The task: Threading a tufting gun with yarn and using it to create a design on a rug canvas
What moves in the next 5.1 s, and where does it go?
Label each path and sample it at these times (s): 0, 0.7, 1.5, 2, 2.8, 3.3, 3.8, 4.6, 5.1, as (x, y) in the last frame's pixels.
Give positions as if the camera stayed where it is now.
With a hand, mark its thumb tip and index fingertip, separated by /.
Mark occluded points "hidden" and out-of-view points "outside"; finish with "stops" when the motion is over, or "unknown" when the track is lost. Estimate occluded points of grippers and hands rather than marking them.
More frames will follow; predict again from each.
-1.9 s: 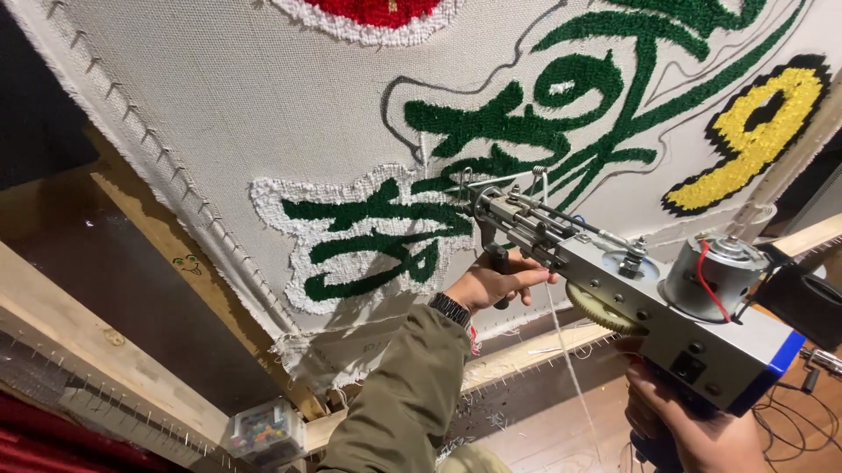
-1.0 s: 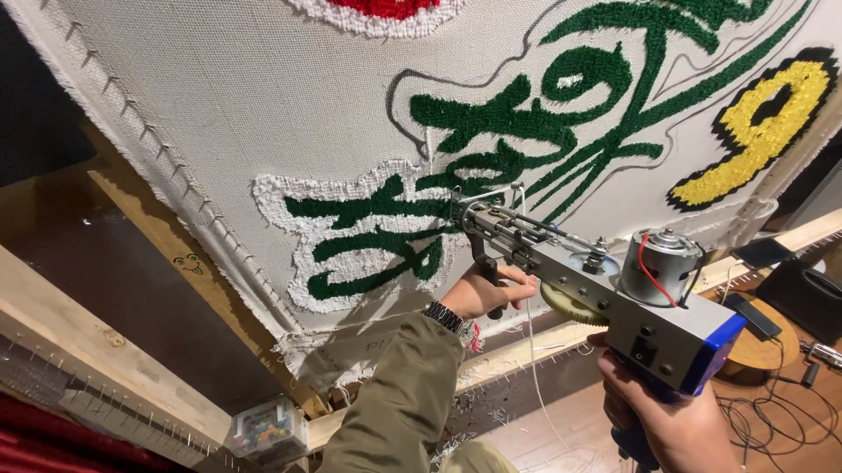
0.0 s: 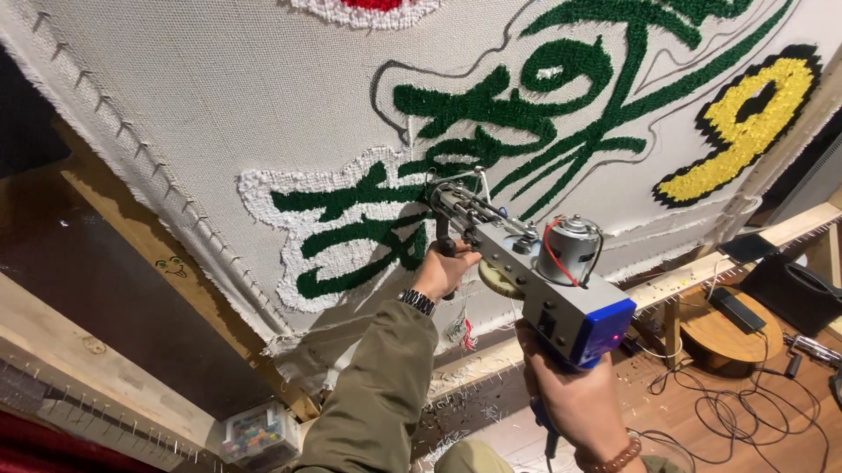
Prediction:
silver and blue tufting gun: (546, 279) (547, 274) (659, 303) (685, 316) (632, 314) (621, 303) (604, 296) (578, 278) (562, 277)
left hand: (480, 253)/(476, 251) (482, 244)/(475, 239) (549, 267)/(551, 276) (558, 270)/(556, 282) (539, 284)/(537, 291) (528, 287)/(527, 289) (524, 278)/(513, 267) (508, 268)/(498, 276) (497, 251)/(494, 258)
right hand: (533, 362)/(560, 350) (532, 358)/(566, 343) (638, 372)/(615, 341) (663, 391)/(660, 371) (622, 388)/(618, 362) (605, 363)/(589, 335) (591, 356)/(583, 356) (557, 338)/(546, 321) (545, 350)/(551, 348)

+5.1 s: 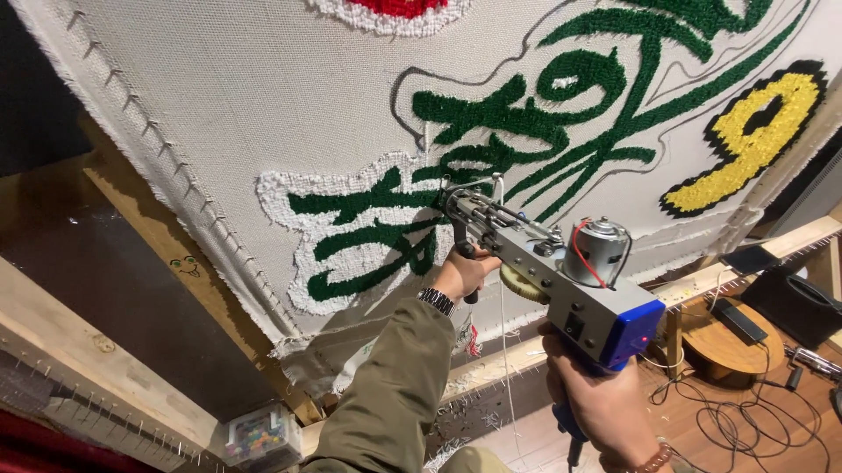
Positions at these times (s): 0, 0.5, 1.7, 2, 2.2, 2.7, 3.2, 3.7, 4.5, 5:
silver and blue tufting gun: (568, 282) (573, 277) (645, 310) (673, 316) (674, 313) (641, 305) (620, 302) (610, 296) (573, 273) (606, 293)
left hand: (503, 256)/(499, 263) (504, 253)/(504, 249) (541, 269)/(525, 276) (558, 271)/(551, 281) (563, 273)/(556, 277) (548, 280)/(539, 288) (540, 283)/(527, 277) (530, 276)/(517, 278) (505, 251)/(506, 254) (526, 267)/(521, 270)
right hand: (552, 354)/(558, 353) (559, 353)/(569, 352) (629, 381)/(626, 372) (648, 379)/(628, 360) (653, 381)/(649, 377) (629, 371)/(606, 341) (608, 361)/(588, 341) (589, 358)/(585, 357) (558, 343)/(548, 327) (585, 360)/(584, 360)

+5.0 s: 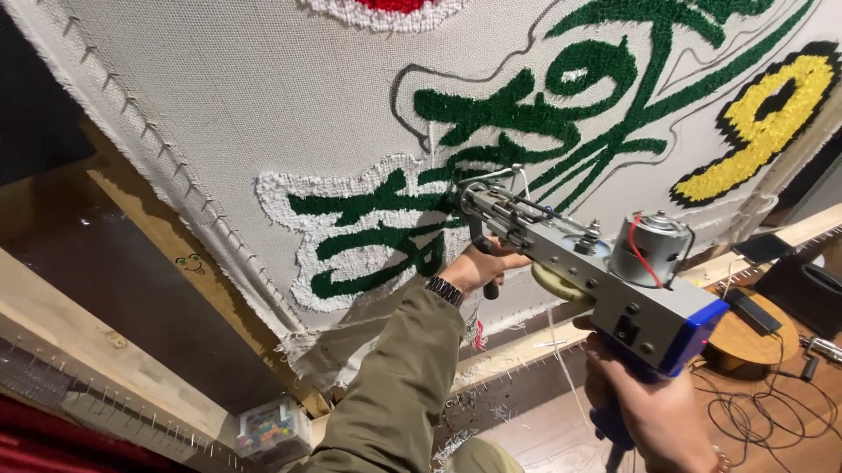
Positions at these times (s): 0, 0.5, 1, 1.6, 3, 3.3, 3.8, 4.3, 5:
silver and blue tufting gun: (613, 284) (654, 300) (691, 304) (649, 292) (634, 289) (600, 279) (575, 273) (584, 270) (680, 298)
left hand: (532, 259)/(526, 261) (560, 273)/(543, 265) (578, 280)/(579, 278) (555, 280)/(555, 280) (550, 279)/(541, 277) (530, 264)/(518, 262) (505, 257)/(496, 257) (517, 245)/(512, 249) (571, 269)/(560, 278)
right hand: (591, 351)/(590, 351) (637, 370)/(618, 344) (670, 380)/(648, 360) (631, 354)/(613, 336) (615, 353)/(602, 342) (588, 359)/(597, 372) (568, 349)/(594, 335) (573, 341)/(573, 316) (653, 365)/(630, 344)

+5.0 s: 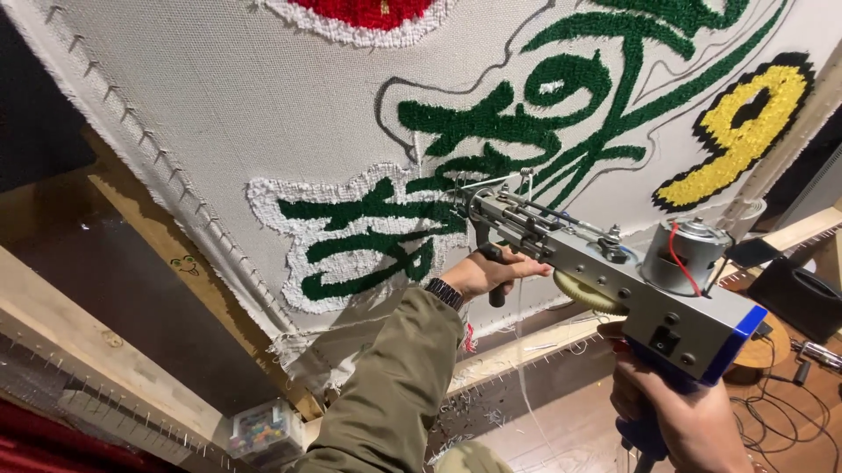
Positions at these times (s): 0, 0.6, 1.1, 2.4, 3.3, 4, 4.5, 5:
silver and blue tufting gun: (646, 296) (641, 293) (620, 288) (583, 276) (573, 264) (612, 282) (657, 296) (623, 287)
left hand: (548, 270)/(538, 279) (539, 271)/(545, 275) (531, 282)/(525, 291) (517, 261)/(501, 259) (508, 248)/(494, 255) (526, 263)/(526, 265) (551, 266)/(538, 269) (535, 275)/(534, 280)
right hand: (619, 359)/(599, 340) (619, 356)/(616, 354) (601, 346)/(581, 326) (565, 335)/(552, 319) (553, 321)/(544, 312) (593, 340)/(579, 322) (632, 359)/(615, 348) (603, 349)/(587, 339)

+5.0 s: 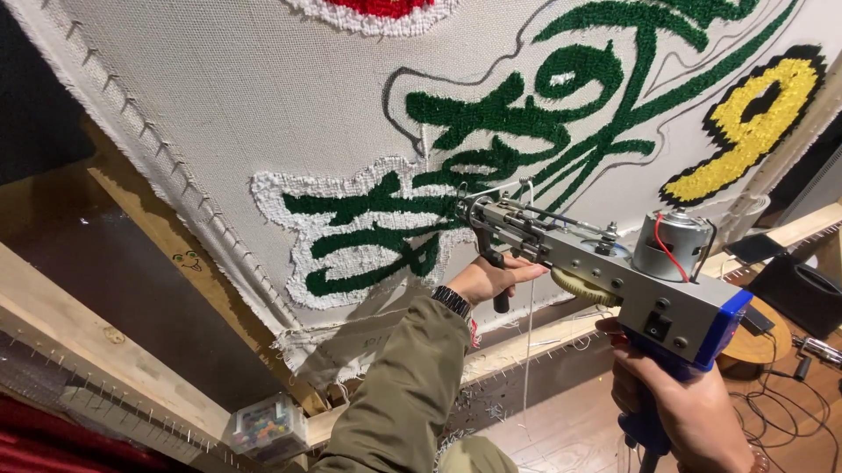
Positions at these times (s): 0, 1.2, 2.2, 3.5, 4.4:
silver and blue tufting gun: (634, 282) (577, 258) (669, 288) (638, 285) (597, 269)
left hand: (543, 270)/(541, 275) (512, 242)/(500, 248) (562, 262)/(561, 263) (552, 276)/(541, 283) (517, 260)/(519, 257)
right hand: (616, 346)/(598, 335) (564, 319)/(569, 333) (642, 352)/(633, 349) (619, 347)/(607, 341) (579, 328)/(571, 327)

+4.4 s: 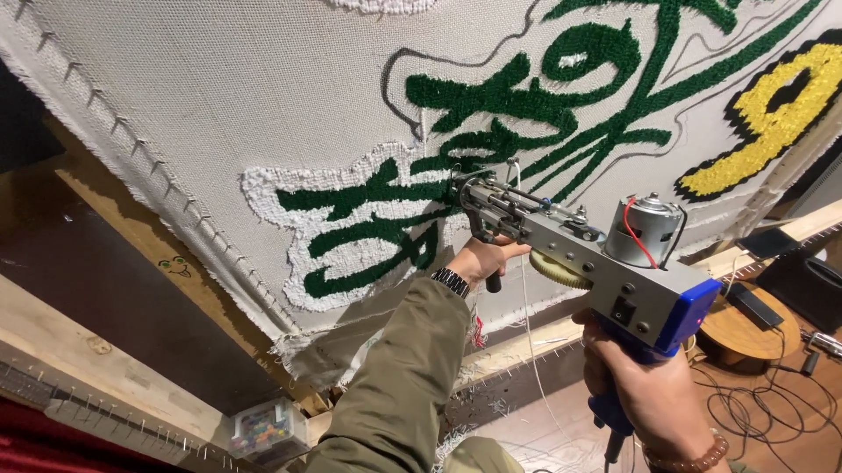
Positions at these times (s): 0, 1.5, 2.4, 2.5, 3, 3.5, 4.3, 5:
silver and blue tufting gun: (608, 269) (697, 296) (644, 274) (639, 273) (597, 257) (595, 255) (684, 291) (673, 290)
left hand: (522, 258)/(524, 254) (579, 266)/(550, 269) (556, 269)/(552, 271) (553, 266)/(551, 268) (525, 248)/(505, 260) (528, 241)/(521, 247) (567, 262)/(563, 268) (559, 266)/(564, 271)
right hand: (590, 334)/(581, 332) (677, 371)/(673, 370) (635, 347)/(628, 347) (625, 342)/(615, 336) (586, 322)/(570, 312) (582, 319)/(570, 313) (668, 364)/(657, 359) (662, 359)/(635, 340)

